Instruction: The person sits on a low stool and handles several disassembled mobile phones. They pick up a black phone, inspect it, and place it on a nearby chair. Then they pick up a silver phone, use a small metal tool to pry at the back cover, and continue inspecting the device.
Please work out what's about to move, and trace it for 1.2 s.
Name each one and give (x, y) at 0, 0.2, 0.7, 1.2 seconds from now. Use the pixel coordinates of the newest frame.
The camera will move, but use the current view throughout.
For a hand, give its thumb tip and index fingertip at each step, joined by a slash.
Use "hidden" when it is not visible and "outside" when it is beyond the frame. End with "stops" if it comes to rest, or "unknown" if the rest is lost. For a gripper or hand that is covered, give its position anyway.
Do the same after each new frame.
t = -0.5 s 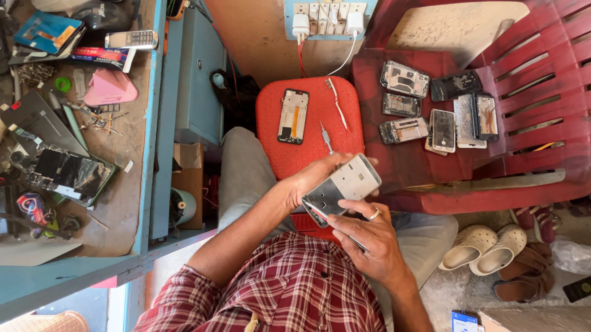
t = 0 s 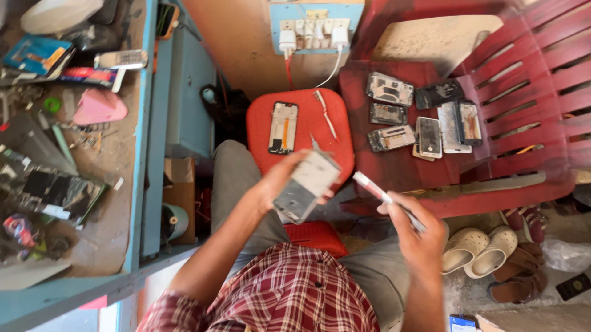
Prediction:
silver phone with open back: (307, 187) (272, 184) (258, 190) (272, 182)
thin metal pry tool: (388, 200) (347, 183) (324, 146) (328, 151)
left hand: (304, 151)/(330, 160) (268, 153)/(294, 161) (256, 184)/(270, 168) (272, 175)/(283, 159)
right hand: (386, 209)/(383, 196) (345, 187)/(345, 176) (328, 162)/(327, 149) (337, 139)/(339, 133)

